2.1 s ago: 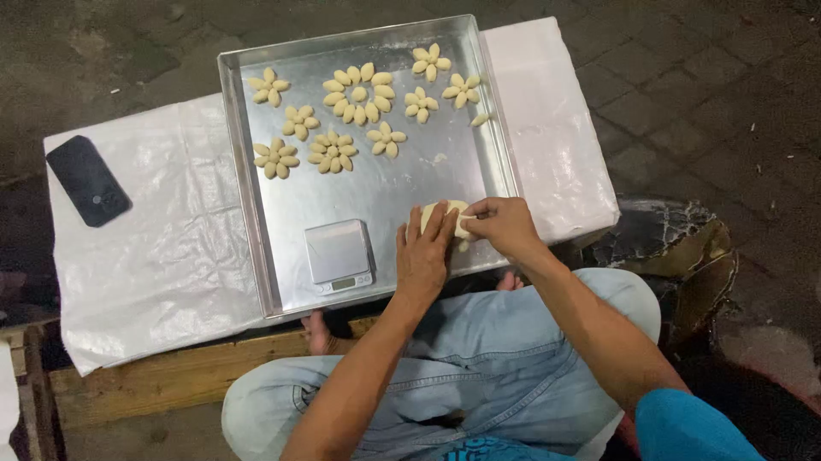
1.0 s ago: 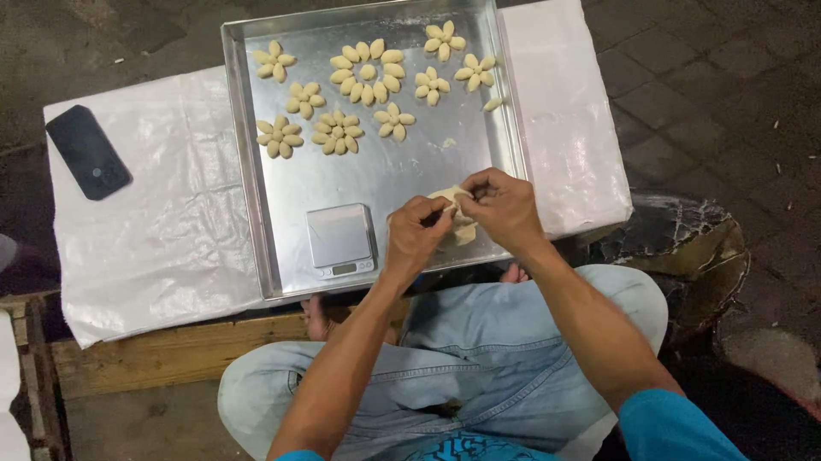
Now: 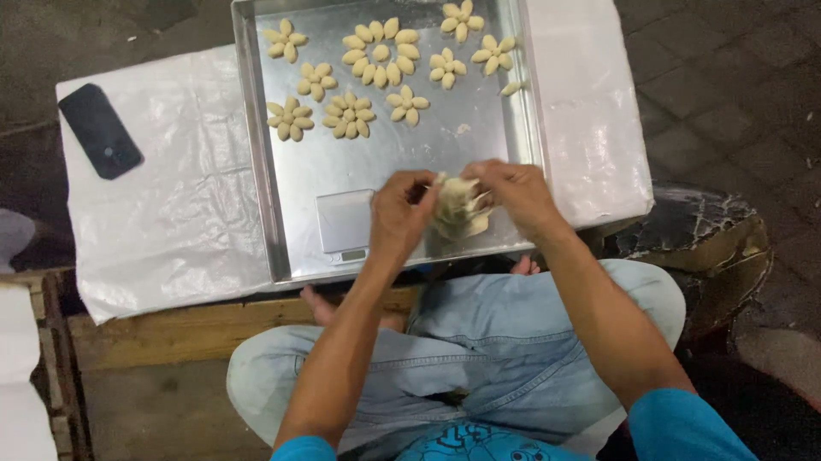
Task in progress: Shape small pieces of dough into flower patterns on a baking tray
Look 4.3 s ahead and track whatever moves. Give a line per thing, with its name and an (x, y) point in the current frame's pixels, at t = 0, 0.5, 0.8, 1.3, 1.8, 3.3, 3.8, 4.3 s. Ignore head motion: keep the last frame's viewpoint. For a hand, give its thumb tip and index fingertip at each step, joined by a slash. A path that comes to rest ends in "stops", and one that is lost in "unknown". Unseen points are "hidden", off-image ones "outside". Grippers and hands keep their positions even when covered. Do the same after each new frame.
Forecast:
small dough piece shaped into a petal: (439, 181) (356, 209) (358, 207) (396, 194) (445, 197) hidden hidden hidden
left hand: (441, 184)/(437, 178) (342, 207)/(348, 207) (349, 213)/(347, 208) (396, 200)/(388, 193) (448, 203)/(442, 193) (415, 232)/(441, 210) (367, 318)/(358, 225) (423, 285)/(415, 208)
right hand: (472, 168)/(468, 174) (482, 167)/(481, 169) (490, 195)/(490, 182) (494, 207)/(489, 200) (494, 215)/(483, 195) (359, 243)/(375, 177) (374, 252)/(390, 170) (410, 291)/(409, 209)

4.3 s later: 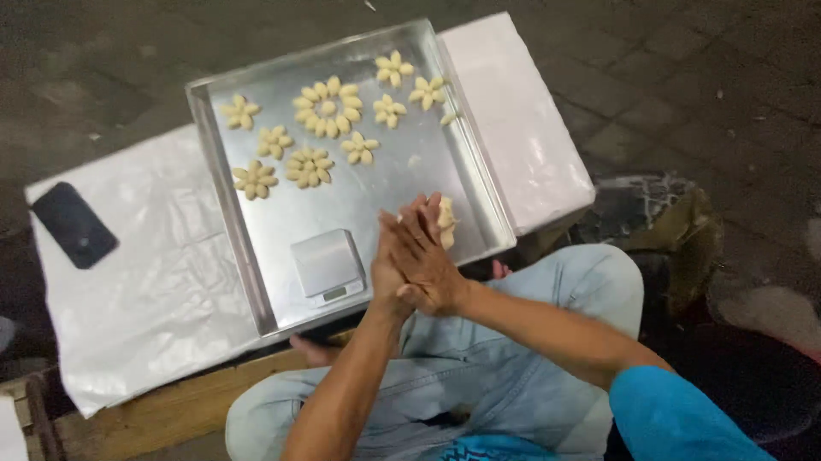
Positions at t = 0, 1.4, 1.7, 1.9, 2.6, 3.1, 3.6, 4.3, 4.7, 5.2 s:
small dough piece shaped into a petal: hidden hidden hidden hidden hidden (396, 223) (379, 218) (412, 183) (407, 185) (399, 189)
left hand: (402, 296)/(382, 229) (392, 207)/(420, 184) (435, 222)/(411, 191) (439, 232)/(425, 193) (381, 203)/(412, 174) (321, 197)/(383, 157) (316, 199)/(363, 159) (392, 186)/(380, 162) (410, 192)/(400, 174) (397, 190)/(389, 182)
right hand: (391, 303)/(376, 229) (425, 247)/(408, 173) (419, 197)/(429, 132) (411, 247)/(411, 153) (442, 188)/(409, 138) (394, 201)/(382, 180) (377, 223)/(370, 204) (420, 177)/(413, 171) (411, 184)/(414, 177) (401, 191)/(411, 187)

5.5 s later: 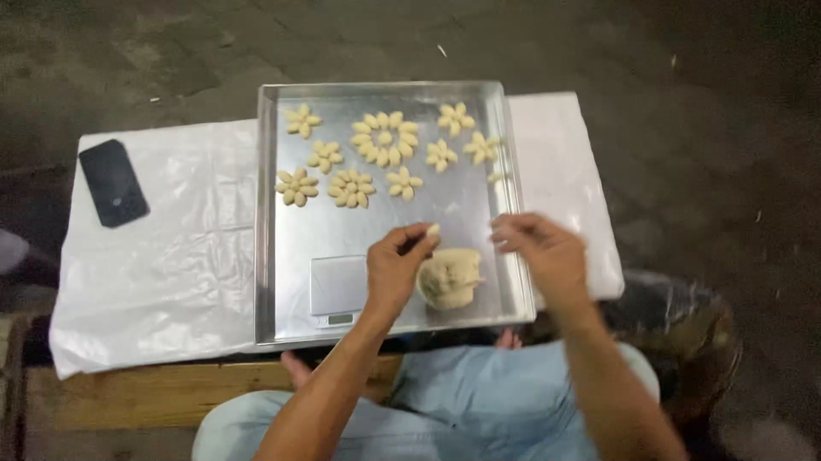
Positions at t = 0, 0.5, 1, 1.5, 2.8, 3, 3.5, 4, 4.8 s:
small dough piece shaped into a petal: (434, 230) (474, 169) (482, 171) (486, 173) (479, 176) stops
left hand: (438, 236)/(430, 226) (474, 180)/(470, 172) (479, 173)/(475, 169) (483, 174)/(478, 169) (434, 296)/(421, 260) (422, 293)/(413, 259) (436, 304)/(457, 270) (432, 312)/(454, 269) (455, 307)/(445, 270)
right hand: (504, 225)/(503, 218) (612, 195)/(604, 195) (640, 194)/(627, 192) (639, 191)/(627, 189) (494, 288)/(493, 258) (479, 309)/(486, 270) (457, 281)/(466, 269) (458, 269)/(469, 267) (458, 272)/(463, 261)

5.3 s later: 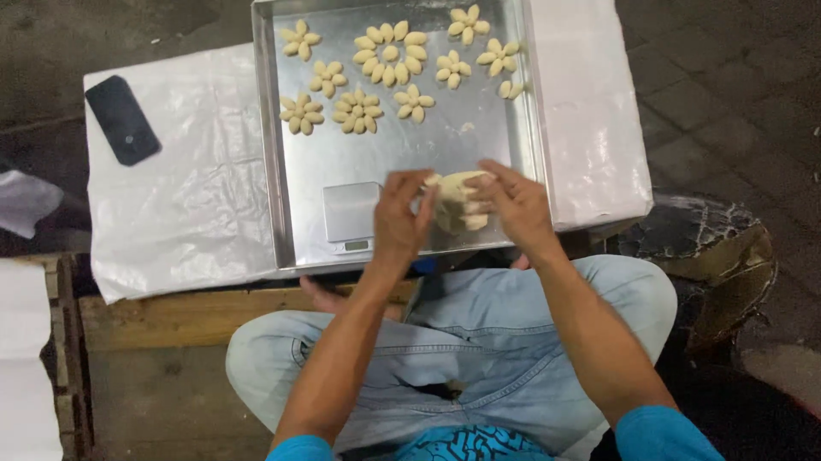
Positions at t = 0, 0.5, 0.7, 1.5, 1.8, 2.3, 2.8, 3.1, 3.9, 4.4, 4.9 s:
small dough piece shaped into a petal: (432, 182) (360, 198) (362, 197) (369, 194) (369, 194) (369, 194) (369, 194) (371, 194) (436, 202) hidden hidden
tiny scrap of dough: hidden hidden hidden hidden (482, 187) (458, 197) (359, 184) hidden hidden hidden hidden
left hand: (431, 190)/(430, 175) (348, 208)/(351, 187) (365, 196)/(365, 171) (457, 237)/(473, 195) (470, 237)/(474, 198) (461, 203)/(461, 184) (362, 185)/(354, 170) (370, 200)/(368, 193) (429, 185)/(437, 180) (487, 252)/(498, 231) (439, 237)/(465, 228)
right hand: (488, 178)/(483, 162) (505, 167)/(504, 159) (498, 180)/(500, 169) (485, 180)/(488, 175) (480, 190)/(482, 183) (462, 195)/(462, 181) (480, 169)/(479, 165) (469, 176)/(471, 172) (440, 206)/(442, 196) (431, 263)/(435, 184) (427, 259)/(452, 193)

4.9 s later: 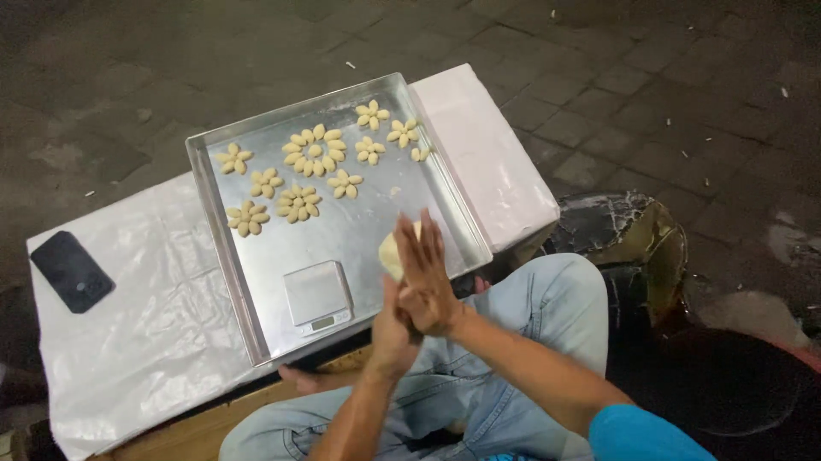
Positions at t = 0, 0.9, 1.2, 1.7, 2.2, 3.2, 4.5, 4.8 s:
small dough piece shaped into a petal: hidden hidden hidden hidden hidden (367, 286) (406, 147) (406, 148)
left hand: (393, 278)/(414, 265) (378, 267)/(419, 262) (381, 272)/(416, 267) (350, 293)/(373, 240) (350, 268)/(393, 248) (301, 258)/(355, 215) (410, 151)/(402, 143) (411, 148)/(402, 145)
right hand: (386, 297)/(390, 236) (383, 285)/(410, 247) (379, 295)/(400, 245) (382, 291)/(379, 227) (369, 266)/(375, 213) (399, 235)/(375, 210) (483, 165)/(481, 161) (483, 161)/(481, 157)

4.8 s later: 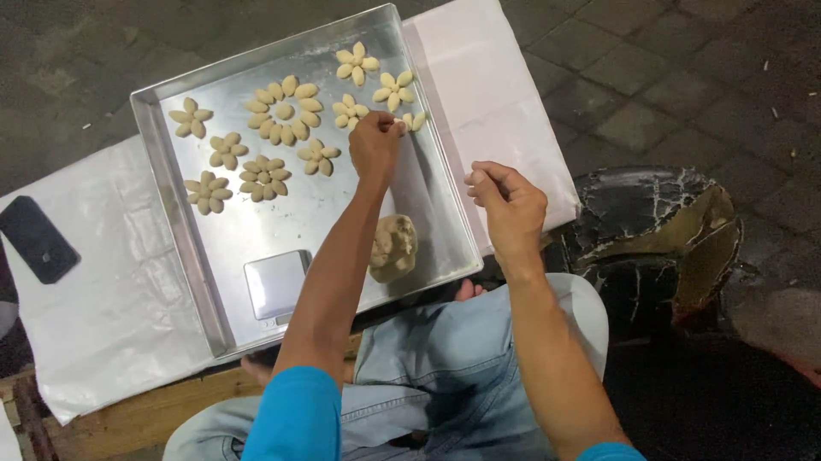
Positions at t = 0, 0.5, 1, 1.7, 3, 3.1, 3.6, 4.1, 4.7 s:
small rough dough piece: hidden hidden hidden hidden hidden (400, 235) (401, 250) (363, 247) (273, 282)
left hand: (403, 127)/(393, 122) (401, 128)/(397, 114) (404, 137)/(401, 124) (401, 129)/(400, 122) (393, 267)/(389, 233) (396, 265)/(390, 232) (397, 263)/(391, 230) (373, 252)/(356, 236) (260, 281)/(256, 272)
right hand: (477, 175)/(476, 166) (475, 177)/(476, 169) (467, 178)/(469, 171) (462, 179)/(463, 172) (398, 246)/(400, 221) (397, 243)/(398, 228) (406, 258)/(405, 243) (390, 260)/(382, 215) (389, 234)/(389, 215)

